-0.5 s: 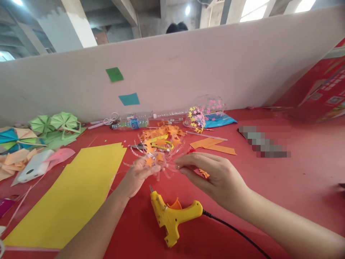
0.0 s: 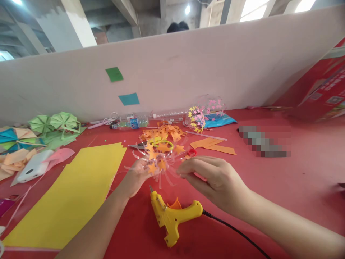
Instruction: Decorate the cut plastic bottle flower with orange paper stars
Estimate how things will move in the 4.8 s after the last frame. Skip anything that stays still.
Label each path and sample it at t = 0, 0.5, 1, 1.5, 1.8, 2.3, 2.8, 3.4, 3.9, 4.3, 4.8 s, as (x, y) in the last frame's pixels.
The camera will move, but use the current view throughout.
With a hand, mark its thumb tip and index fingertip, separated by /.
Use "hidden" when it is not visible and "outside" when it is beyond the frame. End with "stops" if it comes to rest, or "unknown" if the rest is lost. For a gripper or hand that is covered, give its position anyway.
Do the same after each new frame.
clear plastic bottle flower with orange stars: (156, 160) (156, 158) (155, 158) (156, 157) (155, 157) (153, 158) (153, 156) (152, 153) (155, 155) stops
left hand: (161, 167)/(160, 153) (162, 166)/(161, 156) (161, 164)/(161, 155) (160, 164)/(159, 155) (161, 166)/(160, 158) (162, 166)/(162, 156) (162, 166)/(162, 157) (161, 163)/(160, 155) (163, 166)/(162, 156) (163, 165)/(163, 156) (167, 168)/(166, 158)
right hand: (185, 169)/(181, 177) (193, 165)/(181, 163) (192, 175)/(182, 174) (185, 168)/(181, 167) (185, 172)/(183, 178) (183, 172)/(175, 172) (183, 174)/(176, 171) (179, 179)/(176, 185) (200, 166)/(192, 169) (189, 169)/(182, 169) (181, 176)/(176, 171)

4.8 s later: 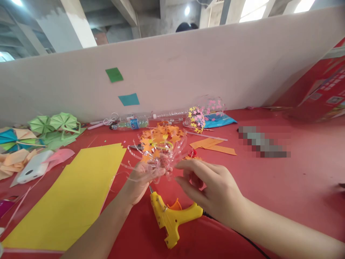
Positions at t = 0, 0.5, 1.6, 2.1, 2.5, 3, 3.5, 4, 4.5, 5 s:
clear plastic bottle flower with orange stars: (156, 158) (156, 160) (155, 155) (156, 157) (159, 162) (163, 163) (156, 155) stops
left hand: (167, 169)/(166, 159) (168, 171)/(168, 160) (163, 164)/(162, 157) (164, 166)/(163, 158) (163, 170)/(156, 159) (164, 172)/(158, 160) (163, 165)/(163, 157) stops
right hand: (181, 176)/(176, 171) (181, 181)/(175, 183) (193, 177)/(189, 178) (189, 178)/(187, 182) (190, 173)/(187, 170) (188, 172)/(187, 178) (209, 150)/(203, 154) (192, 163)/(182, 161) (189, 167)/(184, 169) (188, 168)/(179, 172)

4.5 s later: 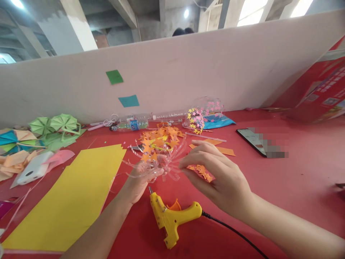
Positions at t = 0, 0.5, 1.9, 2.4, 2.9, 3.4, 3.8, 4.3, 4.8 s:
left hand: (166, 168)/(164, 159) (166, 168)/(164, 159) (162, 168)/(164, 157) (162, 167)/(164, 157) (161, 168)/(163, 156) (162, 168)/(163, 156) (163, 170)/(165, 157) (162, 171)/(159, 173) (162, 172)/(164, 165)
right hand: (188, 167)/(182, 169) (186, 168)/(178, 172) (190, 167)/(183, 166) (188, 168)/(180, 170) (187, 172)/(180, 172) (202, 161)/(193, 164) (189, 163)/(186, 164) (188, 170)/(186, 176) (198, 162)/(191, 163)

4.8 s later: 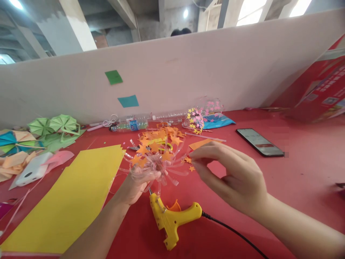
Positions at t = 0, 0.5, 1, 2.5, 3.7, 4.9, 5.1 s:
left hand: (161, 172)/(164, 166) (161, 173)/(164, 165) (161, 172)/(163, 172) (160, 168)/(155, 157) (144, 156)/(146, 149) (140, 157)/(145, 155) (140, 157)/(145, 155)
right hand: (198, 163)/(191, 164) (190, 167)/(187, 168) (191, 169)/(184, 172) (186, 157)/(190, 156) (193, 159)/(186, 157) (186, 177)/(185, 167) (189, 169)/(191, 167)

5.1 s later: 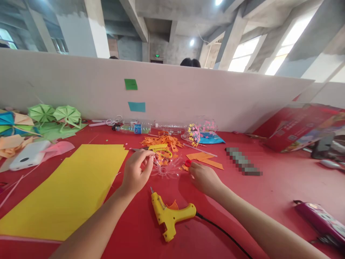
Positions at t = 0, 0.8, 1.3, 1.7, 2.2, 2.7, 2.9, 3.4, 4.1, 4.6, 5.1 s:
yellow hot glue gun: (168, 215) (168, 215) (168, 215) (168, 215) (168, 215) (167, 221) (174, 215) (204, 185) (201, 199) stops
small orange paper star: hidden hidden (181, 203) (179, 202) (179, 202) (158, 171) (152, 165) (160, 174) (166, 178) stops
left hand: (152, 157)/(156, 156) (180, 195)/(180, 203) (173, 200)/(178, 208) (174, 199)/(174, 207) (174, 200)/(174, 209) (153, 172)/(153, 181) (149, 166)/(149, 173) (157, 175)/(157, 183) (163, 179)/(163, 188) stops
right hand: (186, 175)/(188, 174) (183, 198)/(183, 204) (183, 201)/(181, 205) (183, 201)/(185, 209) (183, 202)/(182, 206) (185, 224)/(173, 218) (186, 221)/(180, 211) (196, 191)/(196, 193) (198, 207)/(194, 215) (196, 206)/(186, 209) (195, 205)/(188, 211)

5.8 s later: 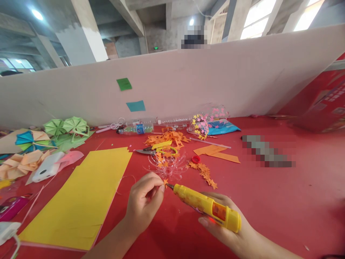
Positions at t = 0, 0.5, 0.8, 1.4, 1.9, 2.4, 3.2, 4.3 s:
yellow hot glue gun: (204, 206) (182, 217) (186, 221) stops
small orange paper star: (165, 183) (166, 183) (176, 194) (178, 174) (179, 162) (178, 165) (178, 168) (177, 170)
left hand: (161, 185)/(163, 195) (163, 183)/(162, 194) (174, 193)/(171, 203) (177, 194)/(177, 202) (176, 175)/(174, 168) (175, 172)/(174, 167) (174, 171)/(175, 170) (173, 169)/(175, 172)
right hand: (198, 216)/(201, 225) (200, 232)/(186, 220) (195, 216)/(187, 209) (190, 188)/(189, 193) (180, 161)/(184, 167) (179, 165)/(184, 170) (181, 169)/(183, 173) (177, 167)/(181, 172)

